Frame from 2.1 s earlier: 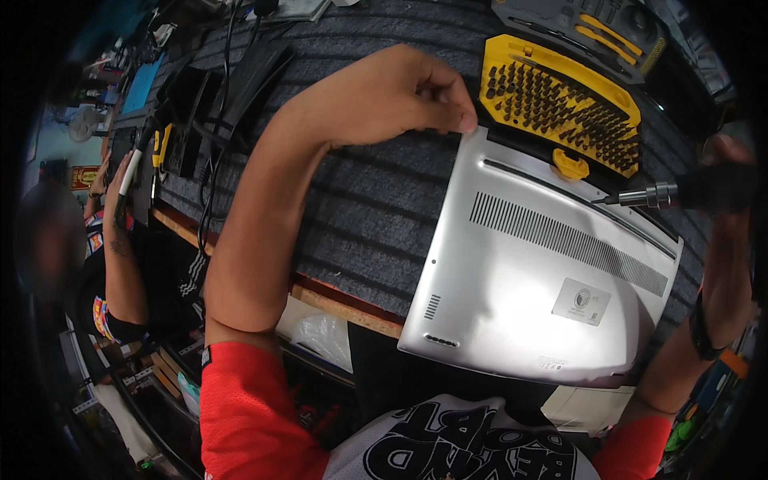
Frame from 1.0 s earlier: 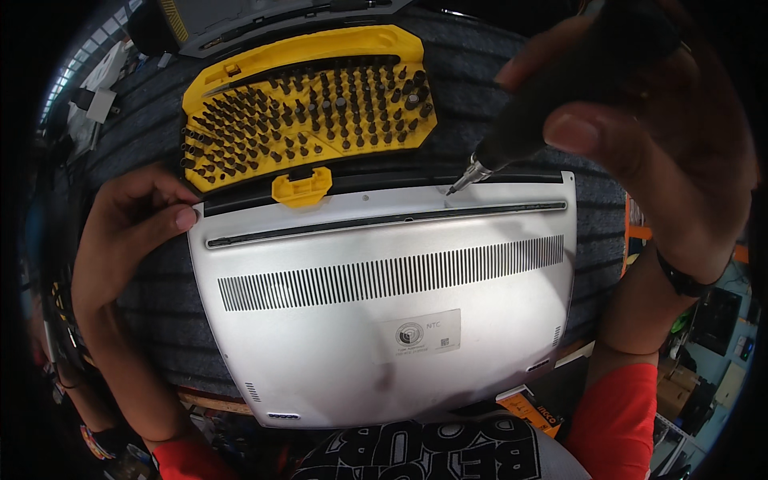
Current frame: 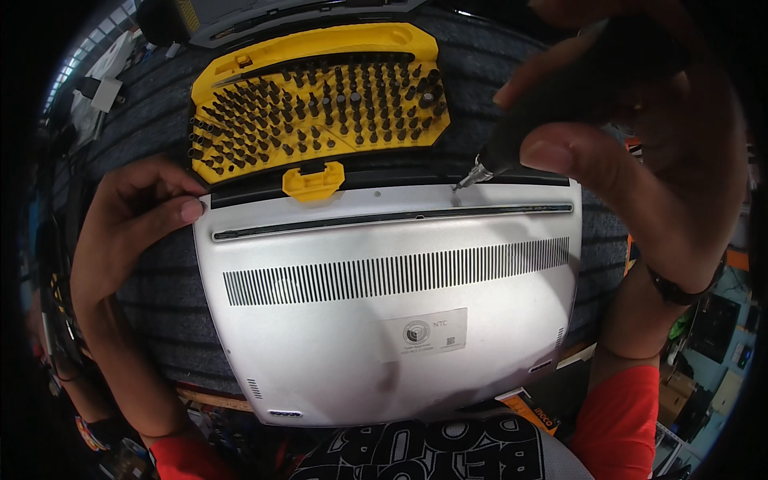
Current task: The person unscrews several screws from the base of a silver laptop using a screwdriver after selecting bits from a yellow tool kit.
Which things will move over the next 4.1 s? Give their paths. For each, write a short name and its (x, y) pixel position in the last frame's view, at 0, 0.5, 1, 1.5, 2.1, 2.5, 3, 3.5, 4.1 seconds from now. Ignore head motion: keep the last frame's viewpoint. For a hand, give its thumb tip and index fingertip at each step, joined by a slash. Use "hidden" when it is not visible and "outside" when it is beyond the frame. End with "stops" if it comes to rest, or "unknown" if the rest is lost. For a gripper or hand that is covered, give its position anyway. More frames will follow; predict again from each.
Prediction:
black-handled screwdriver: (558, 102) (551, 107) (553, 110) (553, 114) (553, 113) (554, 118) (555, 120) (558, 12) (428, 147)
small metal screwdriver bit: (458, 187) (450, 187) (452, 186) (451, 187) (451, 187) (452, 186) (452, 188) (370, 64) (135, 231)
left hand: (195, 206)/(198, 194) (194, 208)/(197, 194) (195, 207)/(199, 191) (196, 209)/(196, 198) (196, 210)/(198, 197) (198, 210)/(196, 197) (196, 207)/(201, 191) (169, 162)/(165, 153) (117, 308)/(126, 216)
right hand: (599, 129)/(589, 2) (596, 121)/outside (604, 111)/outside (597, 112)/outside (594, 107)/outside (590, 103)/outside (590, 97)/outside unknown

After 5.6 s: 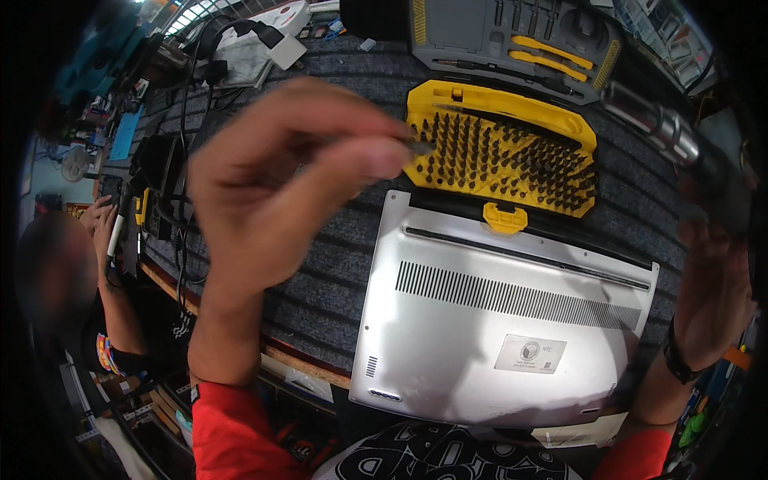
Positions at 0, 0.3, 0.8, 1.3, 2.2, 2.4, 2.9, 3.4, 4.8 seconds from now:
black-handled screwdriver: (702, 168) (713, 170) (716, 148) (730, 142) (715, 140) (689, 136) (618, 166) (625, 186) (652, 178)
small metal screwdriver bit: (418, 148) (439, 180) hidden hidden hidden hidden hidden hidden hidden
small metal screwdriver bit: hidden hidden hidden hidden hidden hidden (474, 117) (478, 108) (530, 179)
left hand: (385, 161)/(382, 127) (416, 184)/(424, 173) (414, 186)/(434, 172) (409, 187)/(428, 149) (457, 184)/(464, 166) (459, 166)/(461, 148) (402, 83)/(430, 92) (389, 91)/(427, 89) (493, 172)/(484, 160)
right hand: (735, 280)/(739, 216) (731, 286)/(739, 220) (735, 282)/(742, 213) (744, 264)/(744, 191) (751, 255)/(745, 176) unknown

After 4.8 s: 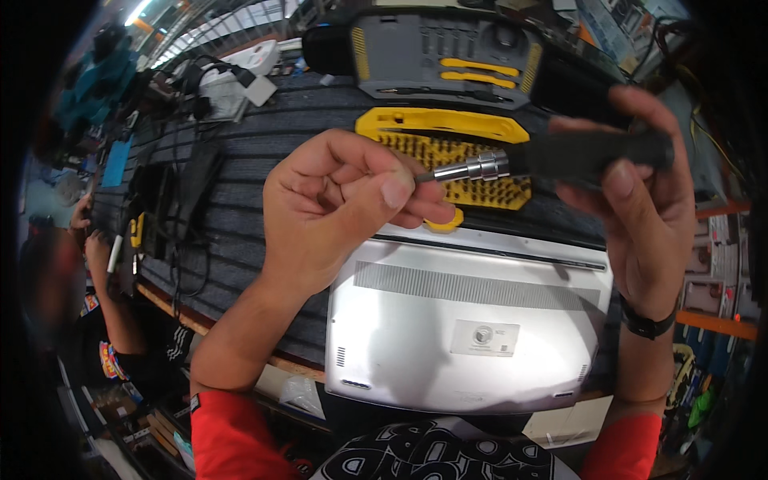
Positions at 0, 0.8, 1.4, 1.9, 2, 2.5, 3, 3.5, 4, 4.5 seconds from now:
black-handled screwdriver: (552, 156) (599, 207) (597, 207) (596, 206) (595, 207) (590, 208) (588, 211) (587, 213) (589, 203) (572, 217)
small metal screwdriver bit: (424, 178) (527, 236) (525, 238) (525, 238) (526, 238) (524, 238) (524, 238) (523, 238) (524, 238) (522, 244)
left hand: (395, 177)/(394, 170) (308, 161)/(340, 142) (308, 163)/(340, 140) (315, 163)/(346, 145) (318, 161)/(347, 147) (325, 162)/(351, 151) (324, 160)/(351, 151) (323, 158)/(352, 148) (329, 159)/(351, 152) (347, 155)/(360, 153)
right hand: (615, 156)/(602, 86) (611, 232)/(669, 148) (602, 234)/(663, 151) (596, 235)/(656, 151) (594, 235)/(656, 149) (581, 223)/(650, 131) (577, 231)/(645, 134) (581, 236)/(643, 134) (581, 225)/(629, 134) (565, 214)/(574, 191)

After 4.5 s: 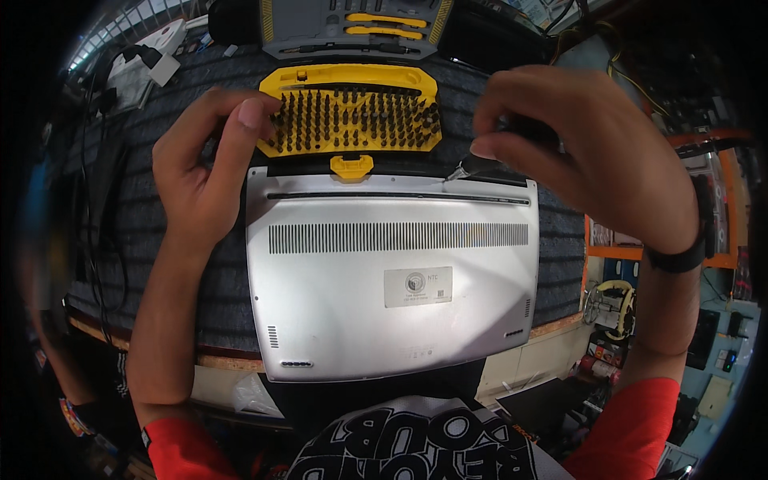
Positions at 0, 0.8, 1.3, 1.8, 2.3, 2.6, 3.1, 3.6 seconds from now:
black-handled screwdriver: (498, 146) (495, 151) (497, 146) (500, 139) (499, 144) (501, 141) (478, 62) (571, 134)
small metal screwdriver bit: (448, 179) (446, 186) (447, 186) (451, 182) (452, 180) (451, 184) (340, 124) (488, 117)
tiny laptop screw: (444, 181) (443, 186) (443, 189) (446, 185) (446, 184) (445, 188) (366, 119) hidden
left hand: (255, 108)/(269, 108) (274, 105)/(281, 102) (285, 107)/(291, 104) (286, 109)/(293, 104) (288, 108)/(295, 104) (291, 112)/(297, 104) (332, 142)/(351, 125) (190, 79)/(188, 73)
right hand: (490, 144)/(497, 122) (509, 146)/(487, 121) (509, 149)/(497, 120) (515, 158)/(498, 118) (516, 154)/(504, 120) (520, 149)/(506, 122) (526, 71)/(499, 22) (586, 150)/(587, 126)

